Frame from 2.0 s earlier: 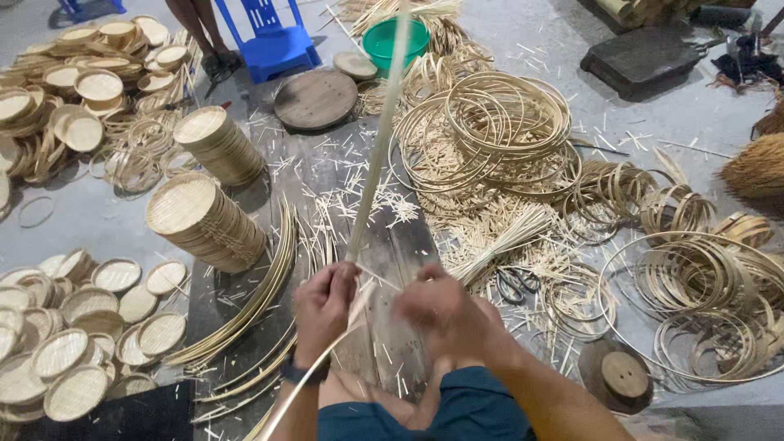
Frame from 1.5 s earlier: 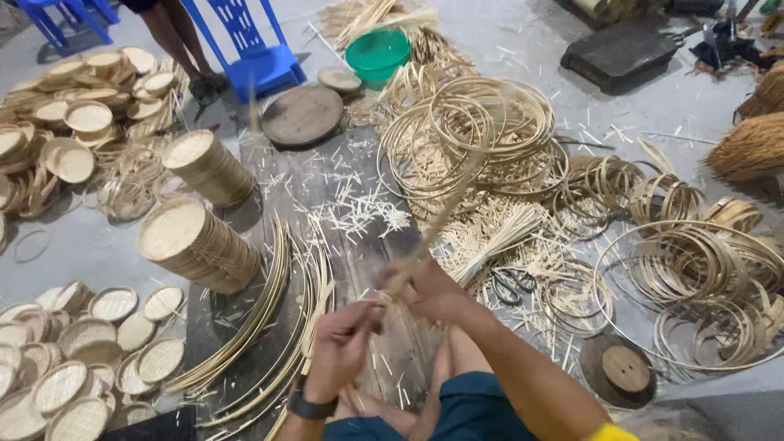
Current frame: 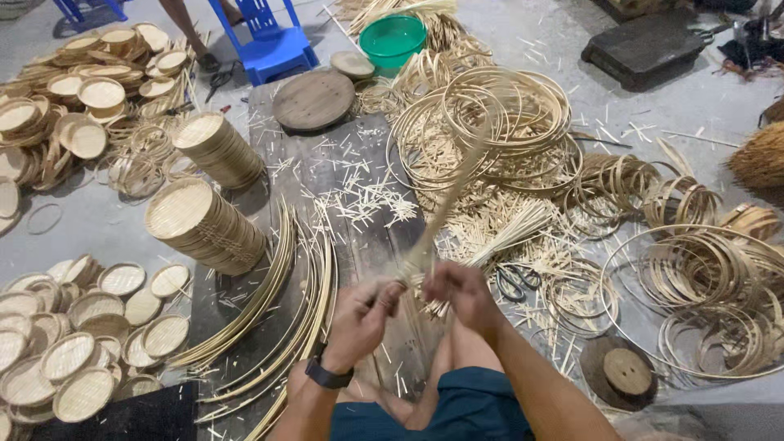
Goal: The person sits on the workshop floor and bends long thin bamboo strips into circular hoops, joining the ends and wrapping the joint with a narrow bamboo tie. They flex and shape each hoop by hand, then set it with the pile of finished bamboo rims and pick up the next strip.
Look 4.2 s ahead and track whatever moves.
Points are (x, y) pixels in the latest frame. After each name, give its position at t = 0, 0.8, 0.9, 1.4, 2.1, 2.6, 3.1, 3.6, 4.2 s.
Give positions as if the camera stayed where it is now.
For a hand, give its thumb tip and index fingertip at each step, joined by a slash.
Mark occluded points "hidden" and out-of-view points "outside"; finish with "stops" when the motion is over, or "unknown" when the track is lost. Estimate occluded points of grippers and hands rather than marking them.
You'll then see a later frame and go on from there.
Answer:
long flat bamboo strip: (412, 262) (401, 261) (394, 265) (344, 274) (413, 256) (419, 274) (418, 272) (431, 279) (387, 257)
narrow bamboo tie: (414, 279) (419, 298) (399, 283) (367, 236) (319, 260) (390, 255) (418, 298) (450, 216) (463, 215)
left hand: (394, 289)/(403, 283) (394, 288)/(393, 262) (392, 287)/(383, 262) (350, 285)/(342, 268) (397, 290)/(403, 289) (410, 280)/(418, 281) (411, 274)/(420, 285) (422, 292)/(424, 310) (400, 268)/(397, 258)
right hand: (428, 286)/(425, 288) (415, 296)/(407, 292) (407, 285)/(401, 282) (343, 266)/(338, 269) (395, 290)/(396, 285) (422, 288)/(426, 284) (425, 300)/(427, 297) (419, 248)/(413, 258) (448, 223)/(443, 232)

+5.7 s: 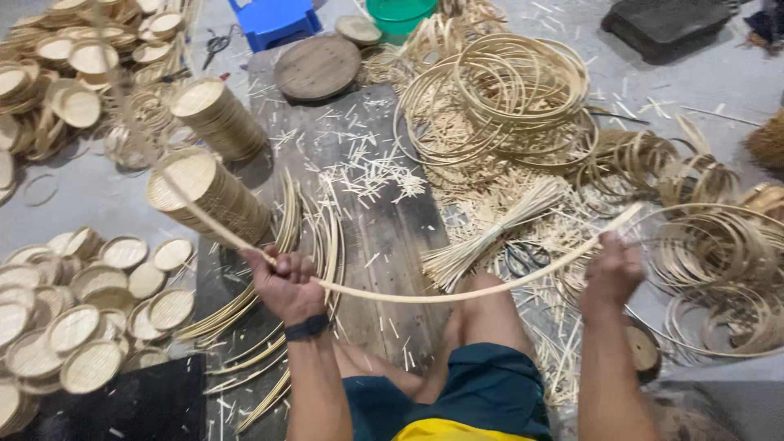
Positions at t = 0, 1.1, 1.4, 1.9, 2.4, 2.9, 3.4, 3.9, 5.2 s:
long flat bamboo strip: (361, 294) (441, 380) (391, 379) (397, 374) (391, 374) (370, 399) (432, 272) (391, 377) (376, 382)
narrow bamboo tie: hidden hidden (544, 188) (441, 380) (435, 383) (427, 327) (541, 335) (498, 300) (418, 394)
left hand: (237, 255)/(270, 255) (159, 292)/(172, 268) (233, 297)/(247, 293) (373, 296)/(375, 320) (387, 313)/(392, 327) (338, 260)/(362, 266) (246, 228)/(242, 204) (294, 301)/(292, 325) (379, 329)/(384, 345)
right hand: (605, 229)/(603, 230) (629, 143)/(619, 135) (483, 200)/(477, 182) (441, 294)/(399, 306) (439, 306)/(405, 311) (404, 281)/(414, 256) (500, 295)/(497, 240) (463, 254)/(449, 238) (426, 315)/(384, 320)

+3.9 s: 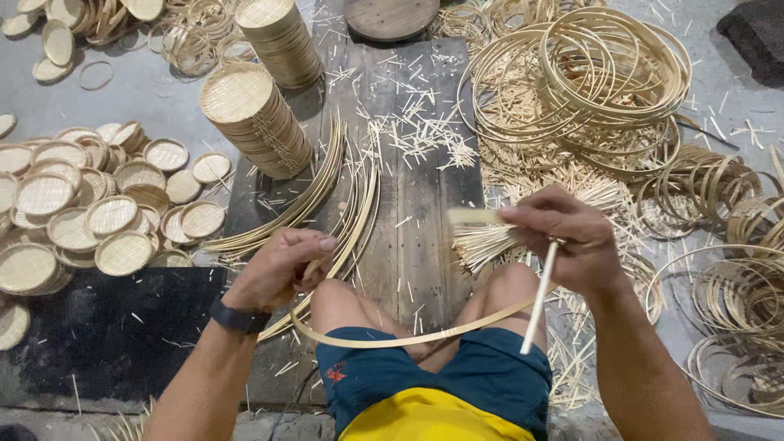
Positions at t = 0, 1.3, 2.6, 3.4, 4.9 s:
long flat bamboo strip: (410, 341) (393, 341) (425, 222) (469, 233) (495, 238)
narrow bamboo tie: (540, 295) (433, 364) (444, 282) (410, 290) (416, 292)
left hand: (329, 243)/(322, 266) (406, 291)/(406, 308) (391, 291)/(403, 294) (407, 307)/(412, 317) (421, 309)/(424, 311)
right hand: (514, 239)/(506, 218) (457, 291)/(417, 284) (462, 296)/(465, 294) (408, 276)/(410, 273) (400, 261)/(399, 253)

